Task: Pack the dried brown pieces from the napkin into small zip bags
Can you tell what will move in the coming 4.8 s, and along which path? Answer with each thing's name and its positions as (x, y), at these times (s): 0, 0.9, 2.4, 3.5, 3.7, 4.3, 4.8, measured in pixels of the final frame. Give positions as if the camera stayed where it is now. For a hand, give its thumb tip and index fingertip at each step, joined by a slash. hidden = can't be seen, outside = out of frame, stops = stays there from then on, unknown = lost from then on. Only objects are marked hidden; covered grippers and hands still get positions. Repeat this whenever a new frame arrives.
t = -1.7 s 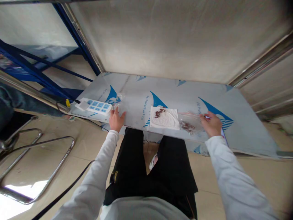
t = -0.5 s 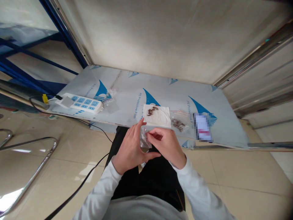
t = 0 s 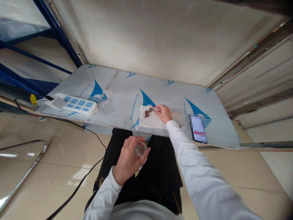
small clear zip bag: (140, 149) (141, 132) (130, 133) (132, 134) (131, 134) (142, 141) (153, 153)
bunch of dried brown pieces: (152, 109) (140, 128) (130, 134) (131, 134) (131, 134) hidden hidden
bunch of dried brown pieces: (148, 112) (148, 112) (149, 111) (152, 112) (151, 112) (146, 141) hidden
left hand: (146, 148)/(143, 142) (148, 134)/(146, 126) (137, 132)/(133, 128) (140, 134)/(135, 127) (139, 133)/(135, 127) (149, 145)/(145, 129) (145, 140)/(145, 139)
right hand: (156, 111)/(155, 108) (144, 131)/(141, 128) (150, 110)/(149, 109) (152, 114)/(150, 113) (151, 113)/(150, 113) (144, 147)/(141, 140) (163, 151)/(159, 144)

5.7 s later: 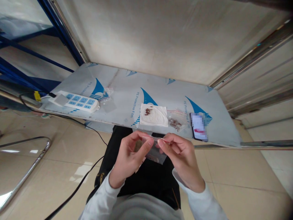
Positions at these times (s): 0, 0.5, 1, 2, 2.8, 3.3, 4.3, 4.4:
small clear zip bag: (155, 151) (155, 149) (159, 146) (163, 147) (175, 120) stops
small clear zip bag: (108, 105) (108, 105) (108, 105) (108, 105) (118, 126) (135, 133) (140, 145) (139, 145)
bunch of dried brown pieces: hidden hidden hidden (165, 154) (175, 123) (175, 123) (175, 123) hidden
bunch of dried brown pieces: hidden hidden hidden (167, 154) (175, 123) (175, 123) (175, 123) hidden
left hand: (153, 141)/(153, 141) (159, 144)/(158, 144) (156, 140)/(155, 144) (152, 139)/(158, 145) (123, 126)/(124, 121) (135, 131)/(138, 133) (143, 148)/(145, 135) (144, 148)/(142, 138)
right hand: (158, 143)/(160, 148) (161, 146)/(161, 146) (166, 143)/(167, 146) (167, 140)/(165, 138) (151, 122)/(152, 118) (143, 136)/(136, 130) (145, 140)/(147, 149) (150, 125)/(148, 127)

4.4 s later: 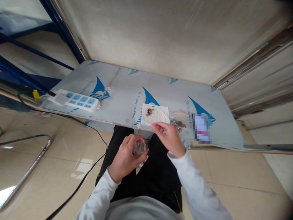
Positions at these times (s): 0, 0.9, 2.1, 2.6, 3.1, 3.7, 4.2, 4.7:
small clear zip bag: (140, 147) (136, 137) (144, 130) (143, 131) (139, 131) (136, 129) (136, 130) (139, 133)
bunch of dried brown pieces: (149, 112) (152, 112) (146, 125) (145, 127) (140, 134) (136, 133) (138, 134) hidden
left hand: (145, 150)/(144, 139) (143, 138)/(140, 130) (153, 132)/(151, 123) (153, 133)/(150, 124) (149, 132)/(145, 122) (146, 130)/(141, 122) (147, 132)/(144, 123) (152, 137)/(147, 126)
right hand: (152, 126)/(150, 128) (152, 113)/(150, 111) (148, 128)/(145, 125) (149, 129)/(144, 126) (157, 122)/(155, 119) (151, 123)/(149, 123) (146, 126)/(144, 123) (144, 138)/(143, 129)

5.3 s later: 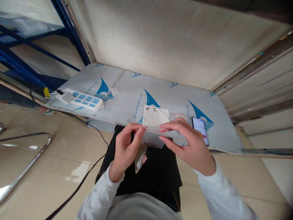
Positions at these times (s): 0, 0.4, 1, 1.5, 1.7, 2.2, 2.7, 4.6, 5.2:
small clear zip bag: (152, 136) (151, 137) (153, 142) (152, 147) (152, 145) (157, 149) (157, 145) (180, 123) (180, 123)
small clear zip bag: (113, 92) (113, 92) (113, 92) (113, 92) (113, 92) (113, 92) (113, 92) (112, 97) (140, 116)
left hand: (143, 131)/(146, 130) (150, 135)/(149, 133) (152, 135)/(151, 137) (159, 139)/(157, 140) (161, 141)/(158, 141) (166, 146)/(164, 146) (159, 138)/(157, 142) unknown
right hand: (161, 139)/(160, 125) (155, 135)/(155, 134) (159, 137)/(158, 136) (160, 140)/(159, 139) (162, 142)/(161, 143) (165, 144)/(164, 147) (167, 141)/(165, 141) (113, 98)/(113, 97) (141, 126)/(140, 117)

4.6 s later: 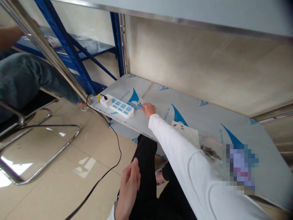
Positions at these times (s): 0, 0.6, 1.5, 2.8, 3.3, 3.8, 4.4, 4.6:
small clear zip bag: (142, 106) (184, 137) (204, 164) (212, 172) (186, 160) (175, 153) (172, 152) (171, 151)
right hand: (143, 108)/(142, 107) (180, 147)/(180, 137) (197, 160)/(195, 158) (206, 162)/(201, 159) (193, 138)/(190, 136) (184, 128)/(181, 126) (177, 125)/(174, 125) (177, 125)/(175, 125)

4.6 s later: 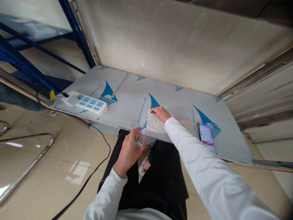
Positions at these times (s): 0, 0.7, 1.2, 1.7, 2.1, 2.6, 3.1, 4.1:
small clear zip bag: (140, 140) (155, 143) (156, 146) (165, 155) (168, 148) (166, 149) (165, 150) (168, 154)
few dried brown pieces: (152, 112) (156, 139) (160, 150) (165, 165) hidden hidden hidden hidden
left hand: (144, 141)/(142, 130) (158, 142)/(160, 132) (166, 149)/(156, 131) (158, 142)/(158, 145) (163, 146)/(160, 143) (159, 144)/(159, 143) (165, 150)/(164, 148) (164, 150)/(165, 151)
right hand: (153, 113)/(150, 114) (155, 143)/(152, 140) (163, 151)/(159, 149) (174, 154)/(174, 139) (175, 148)/(178, 135) (175, 149)/(174, 147) (168, 151)/(166, 149) (175, 152)/(171, 153)

